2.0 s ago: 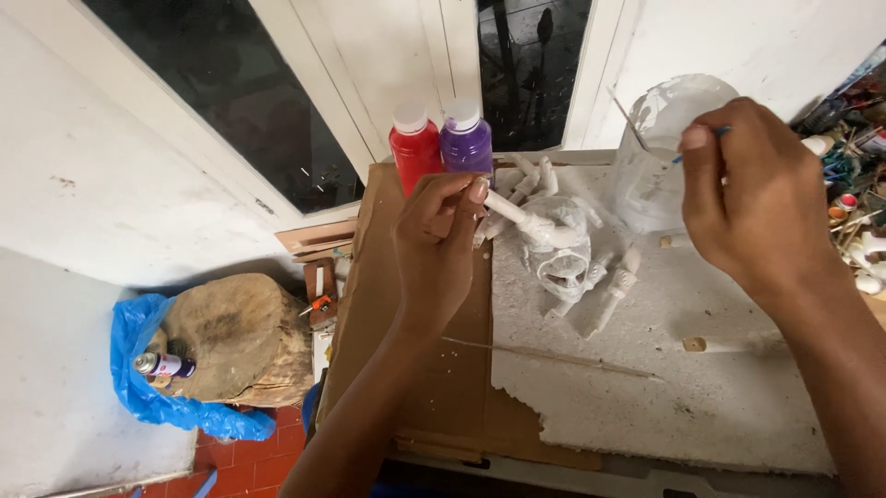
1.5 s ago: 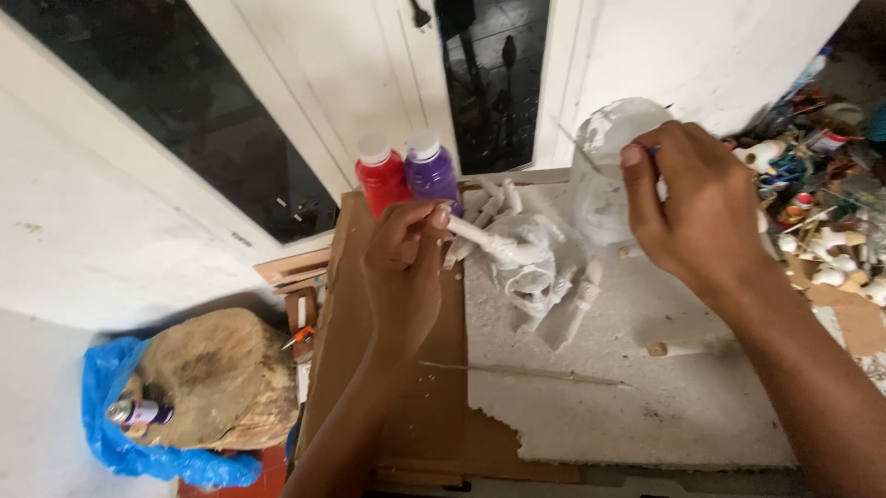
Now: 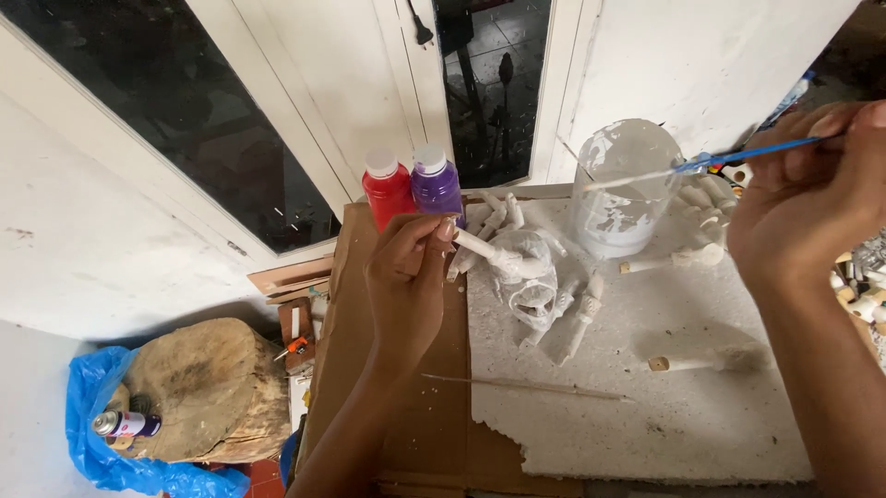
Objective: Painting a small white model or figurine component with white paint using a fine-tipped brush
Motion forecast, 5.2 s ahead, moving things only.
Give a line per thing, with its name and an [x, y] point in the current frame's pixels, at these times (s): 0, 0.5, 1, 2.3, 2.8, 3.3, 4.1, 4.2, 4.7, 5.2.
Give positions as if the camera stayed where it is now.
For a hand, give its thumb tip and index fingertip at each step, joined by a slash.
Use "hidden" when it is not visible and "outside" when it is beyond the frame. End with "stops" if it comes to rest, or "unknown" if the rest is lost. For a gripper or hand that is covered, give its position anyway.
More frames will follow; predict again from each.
blue fine-tipped paintbrush: [723, 159] [611, 224] [615, 229] [619, 234] [606, 240] [593, 237] [607, 227] [601, 230] [608, 232] [591, 235]
left hand: [446, 229]/[454, 220] [443, 229]/[450, 220] [444, 230]/[449, 222] [450, 230]/[449, 243] [453, 233]/[448, 252] [460, 238]/[454, 249] [458, 243]/[454, 251] [461, 245]/[456, 252] stops
right hand: [866, 112]/[817, 146] [704, 201]/[663, 212] [691, 200]/[660, 215] [686, 205]/[666, 220] [665, 219]/[644, 225] [646, 217]/[629, 225] [670, 207]/[654, 212] [663, 210]/[646, 216] [672, 206]/[650, 217] [649, 210]/[629, 220]

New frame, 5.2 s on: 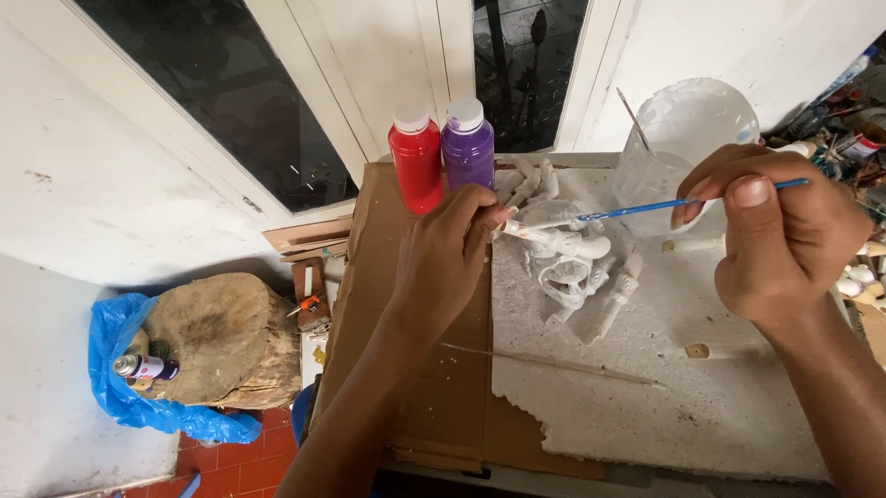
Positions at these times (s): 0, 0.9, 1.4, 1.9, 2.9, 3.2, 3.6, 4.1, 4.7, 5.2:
blue fine-tipped paintbrush: [659, 206] [653, 199] [650, 207] [655, 195] [649, 198] [676, 194] [676, 206] [638, 212] [638, 218] [622, 231]
white figurine limb piece: [554, 239] [535, 237] [536, 240] [535, 239] [532, 239] [531, 238] [501, 236] [503, 236] [498, 233] [493, 233]
left hand: [504, 211]/[489, 222] [487, 197]/[490, 190] [487, 196]/[486, 189] [487, 194]/[483, 188] [481, 192]/[481, 187] [481, 194]/[481, 187] [485, 194]/[481, 186] [478, 193]/[470, 188] [472, 190]/[466, 187] [470, 186]/[462, 187]
right hand: [740, 179]/[707, 191] [732, 188]/[699, 189] [730, 195]/[695, 195] [748, 184]/[711, 185] [741, 186]/[706, 188] [773, 173]/[739, 184] [759, 173]/[728, 188] [713, 190]/[681, 194] [699, 190]/[673, 200] [676, 214]/[650, 218]

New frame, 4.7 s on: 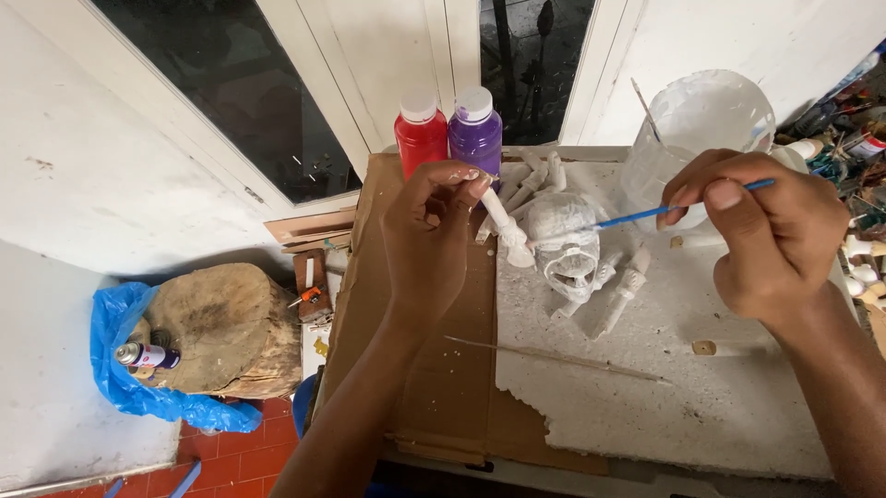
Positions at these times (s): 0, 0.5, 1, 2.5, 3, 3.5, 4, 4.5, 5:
blue fine-tipped paintbrush: [651, 213] [635, 227] [636, 230] [625, 237] [637, 217] [656, 207] [650, 208] stops
left hand: [481, 182]/[475, 179] [479, 178]/[471, 179] [476, 176]/[470, 177] [458, 171]/[453, 171] [468, 173]/[464, 171] [476, 178]/[468, 175] [480, 178]/[468, 175] [485, 180]/[471, 180] [483, 182]/[473, 181]
right hand: [716, 186]/[687, 196] [692, 209]/[664, 213] [692, 209]/[664, 214] [668, 213]/[645, 226] [693, 193]/[665, 202] [732, 192]/[694, 193] [719, 193]/[689, 196] [713, 201]/[681, 198] [726, 195]/[692, 194]

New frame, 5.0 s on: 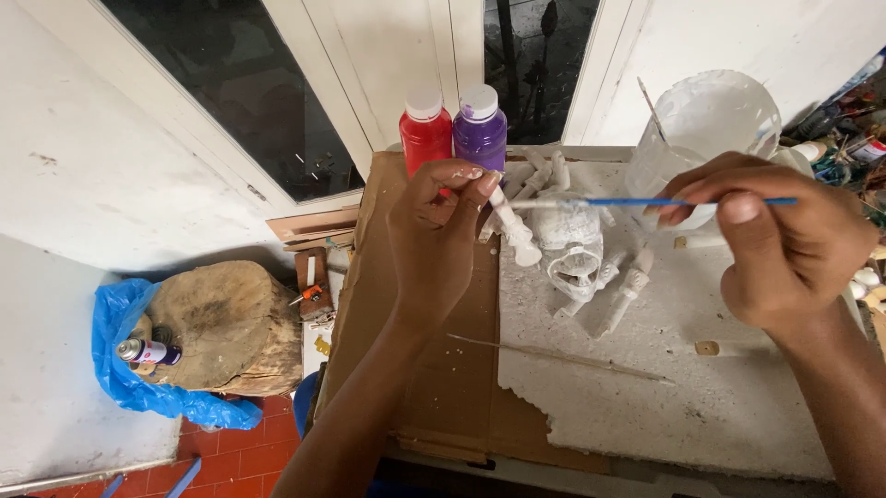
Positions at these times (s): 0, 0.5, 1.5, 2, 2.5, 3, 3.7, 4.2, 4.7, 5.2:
blue fine-tipped paintbrush: [651, 202] [663, 196] [672, 197] [683, 200] [680, 203] [685, 203] [695, 190] [697, 189] stops
white figurine limb piece: [512, 224] [516, 224] [517, 232] [521, 242] [520, 243] [524, 240] [513, 230] stops
left hand: [488, 179]/[478, 177] [493, 181]/[481, 181] [492, 183]/[486, 178] [501, 191]/[496, 185] [500, 192]/[495, 183] [512, 195]/[503, 190] [514, 197]/[513, 192] [526, 206]/[527, 200] [532, 211]/[536, 210] [540, 220]/[543, 218]
right hand: [733, 193]/[699, 192] [752, 184]/[714, 182] [759, 186]/[726, 187] [778, 188]/[735, 190] [774, 185]/[740, 191] [775, 176]/[745, 187] [783, 157]/[756, 171] stops

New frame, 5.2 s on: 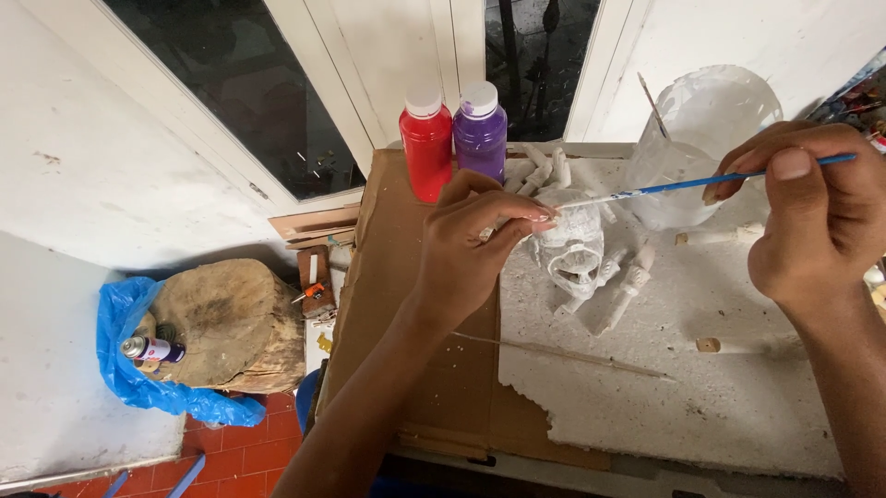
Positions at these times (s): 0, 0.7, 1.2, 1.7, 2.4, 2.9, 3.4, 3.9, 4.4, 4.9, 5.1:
blue fine-tipped paintbrush: [703, 181] [697, 184] [716, 178] [813, 161] outside outside outside outside outside outside outside
white figurine limb piece: [516, 231] [512, 225] [519, 236] [564, 233] [717, 234] [803, 242] [827, 244] [823, 255] [784, 264] [823, 270] [801, 279]
left hand: [540, 216]/[543, 214] [541, 238]/[536, 220] [526, 208]/[516, 205] [569, 181]/[555, 177] [787, 160]/[758, 166] outside outside outside [819, 238]/[826, 219] [861, 253]/[880, 275] [806, 281]/[838, 285]
right hand: [787, 148]/[760, 164] [782, 149]/[748, 167] [808, 137]/[776, 156] outside outside outside outside outside outside outside outside

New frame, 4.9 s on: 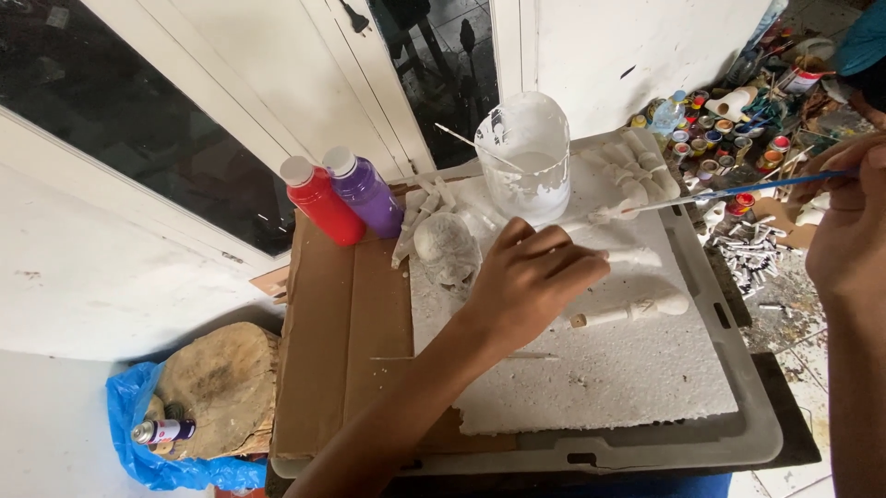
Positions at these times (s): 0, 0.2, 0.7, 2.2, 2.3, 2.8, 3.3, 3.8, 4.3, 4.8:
blue fine-tipped paintbrush: [761, 185] [755, 188] [738, 192] [750, 198] [750, 199] [734, 174] [551, 157] [525, 173] [539, 173] [548, 158]
white figurine limb piece: [619, 257] [616, 266] [604, 282] stops
white figurine limb piece: [598, 217] [598, 217] [598, 217] [595, 225] [595, 228] [567, 245] [431, 233] [413, 226] [404, 228] [378, 222]
left hand: [592, 253]/[595, 270] [579, 277]/[589, 279] [532, 251]/[534, 256] [531, 255]/[545, 261] [532, 256]/[545, 260] [507, 245]/[519, 228] [388, 225]/[385, 222] [365, 225]/[366, 223] [361, 238]/[359, 228] [347, 237]/[344, 228]
right hand: [864, 154]/[834, 168] [857, 151]/[821, 170] [831, 152]/[800, 167] [832, 162]/[802, 176] [830, 163]/[801, 176] [851, 133]/[813, 152] [602, 113]/[583, 133] [579, 147]/[565, 156] [588, 161]/[574, 165] [597, 161]/[591, 154]

